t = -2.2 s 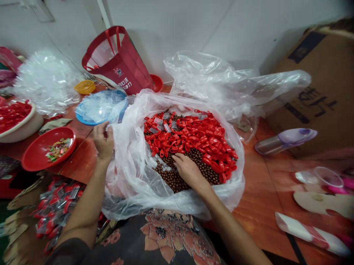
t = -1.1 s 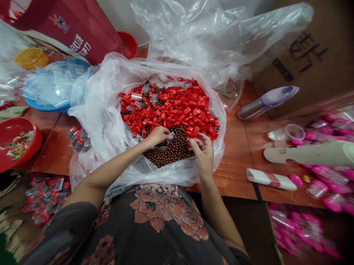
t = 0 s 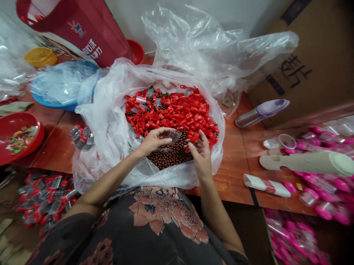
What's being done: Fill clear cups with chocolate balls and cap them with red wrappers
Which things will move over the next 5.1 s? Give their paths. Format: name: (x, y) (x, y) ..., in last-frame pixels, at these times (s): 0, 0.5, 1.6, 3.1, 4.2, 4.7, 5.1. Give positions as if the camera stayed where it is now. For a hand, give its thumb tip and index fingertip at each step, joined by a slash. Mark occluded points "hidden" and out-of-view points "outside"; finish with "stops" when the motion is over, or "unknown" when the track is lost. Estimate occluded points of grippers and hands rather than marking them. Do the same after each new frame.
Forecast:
clear cup of chocolate balls: (175, 135) (167, 137) (163, 146) (158, 153) (131, 167) (122, 162) (120, 162)
red plastic cap: (192, 140) (184, 134) (167, 137) (159, 143) hidden (129, 151) (127, 150)
left hand: (173, 140)/(174, 131) (166, 143)/(169, 132) (162, 142)/(166, 139) (156, 136)/(163, 134) (134, 149)/(142, 140) (115, 144)/(134, 139) (120, 148)/(131, 142)
right hand: (191, 143)/(200, 129) (184, 141)/(188, 126) (161, 152)/(165, 133) (155, 157)/(158, 139) (136, 164)/(133, 151) (128, 165)/(126, 150) (127, 166)/(124, 146)

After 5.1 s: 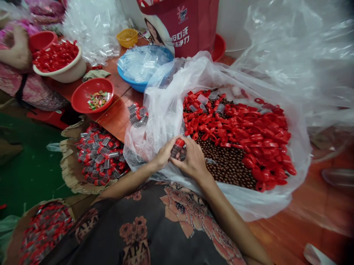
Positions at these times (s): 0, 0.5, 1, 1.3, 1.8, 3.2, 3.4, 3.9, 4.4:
clear cup of chocolate balls: (178, 152) (184, 153) (184, 157) (180, 157) (180, 155) (139, 119) (133, 119) hidden hidden
red plastic cap: (180, 142) (188, 145) (185, 152) (183, 153) (181, 147) (142, 117) (137, 118) hidden hidden
bunch of red-capped filled cups: (138, 114) (138, 114) (138, 114) (138, 114) (138, 114) (133, 114) (129, 115) (111, 135) (109, 147)
left hand: (176, 137)/(184, 136) (191, 156)/(189, 135) (190, 161)/(185, 136) (187, 162)/(188, 141) (185, 155)/(181, 136) (143, 124)/(141, 111) (138, 126)/(138, 113) (115, 142)/(117, 131) (107, 143)/(103, 139)
right hand: (173, 156)/(180, 138) (182, 159)/(188, 141) (179, 160)/(187, 153) (175, 162)/(182, 153) (175, 160)/(182, 143) (170, 160)/(171, 145) (170, 161)/(170, 146) (171, 161)/(168, 149) (170, 162)/(168, 150)

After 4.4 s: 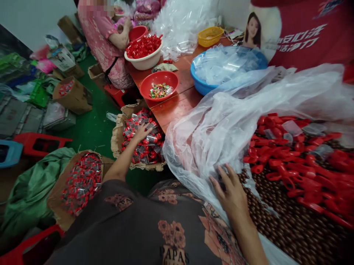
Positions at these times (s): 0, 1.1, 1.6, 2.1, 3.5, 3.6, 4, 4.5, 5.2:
clear cup of chocolate balls: hidden hidden hidden (319, 121) (297, 197) (304, 197) (309, 199) (294, 197) (301, 207)
red plastic cap: hidden hidden hidden hidden outside outside outside (344, 243) (333, 224)
right hand: (213, 179)/(217, 165) (226, 187)/(224, 173) (254, 164)/(262, 150) (292, 185)/(282, 170) outside outside outside outside outside/(352, 240)

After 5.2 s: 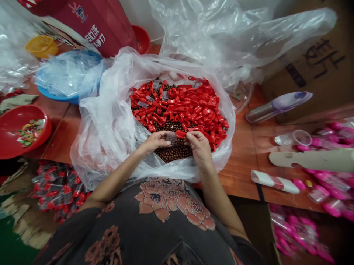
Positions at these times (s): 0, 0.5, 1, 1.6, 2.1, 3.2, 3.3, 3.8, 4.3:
clear cup of chocolate balls: (171, 138) (171, 141) (171, 141) (171, 142) (168, 146) (165, 146) (166, 146) (161, 143) (166, 147)
red plastic cap: (181, 135) (175, 135) (173, 135) (174, 137) (170, 138) hidden hidden (168, 135) (167, 139)
left hand: (172, 144)/(175, 135) (171, 145)/(176, 137) (169, 143)/(175, 138) (169, 144)/(174, 138) (168, 133)/(175, 136) (164, 133)/(169, 130) (165, 133)/(170, 131) (160, 126)/(166, 121) (165, 132)/(170, 127)
right hand: (187, 134)/(188, 135) (181, 137)/(175, 132) (180, 139)/(173, 134) (181, 142)/(173, 139) (166, 151)/(168, 138) (164, 147)/(161, 138) (163, 151)/(163, 140) (181, 136)/(177, 138) (161, 152)/(166, 134)

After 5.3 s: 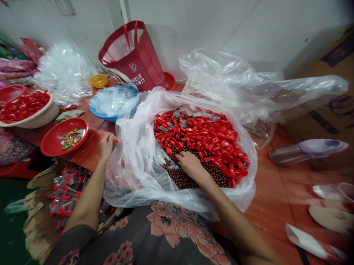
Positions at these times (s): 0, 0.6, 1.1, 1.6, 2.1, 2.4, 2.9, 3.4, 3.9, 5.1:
clear cup of chocolate balls: hidden (169, 128) (181, 156) (201, 158) (200, 162) (193, 164) (194, 168) (192, 171) (191, 169) (184, 178)
red plastic cap: hidden (193, 161) (214, 171) (220, 175) (223, 170) (211, 163) (206, 161) (197, 163) (194, 161) (185, 169)
left hand: (114, 134)/(114, 138) (167, 131)/(171, 131) (182, 158)/(183, 154) (201, 163)/(202, 158) (201, 164)/(201, 159) (194, 165)/(195, 162) (193, 169)/(195, 164) (195, 174)/(197, 167) (195, 172)/(195, 166) (186, 162)/(192, 163)
right hand: (180, 161)/(178, 159) (194, 164)/(191, 159) (214, 171)/(220, 161) (222, 175)/(230, 166) (222, 172)/(229, 173) (213, 167)/(212, 161) (207, 168)/(207, 159) (203, 167)/(197, 162) (192, 173)/(194, 159) (182, 182)/(185, 165)

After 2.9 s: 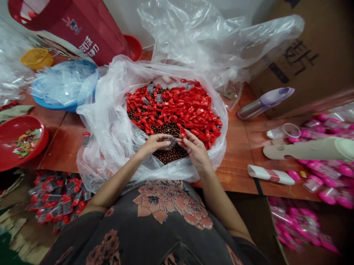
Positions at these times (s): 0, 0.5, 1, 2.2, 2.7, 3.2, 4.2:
clear cup of chocolate balls: (173, 141) (172, 145) (170, 143) (165, 153) (164, 154) (99, 137) (84, 141)
red plastic cap: (183, 132) (175, 136) (171, 135) (165, 145) (163, 148) (94, 128) (83, 135)
left hand: (171, 143)/(173, 137) (174, 147)/(175, 140) (174, 145)/(174, 139) (164, 138)/(171, 137) (164, 140)/(168, 138) (74, 122)/(94, 122) (145, 105)/(150, 104)
right hand: (184, 139)/(184, 130) (179, 139)/(175, 135) (171, 147)/(171, 133) (164, 157)/(164, 141) (161, 160)/(161, 145) (160, 149)/(157, 140) (173, 151)/(165, 147)

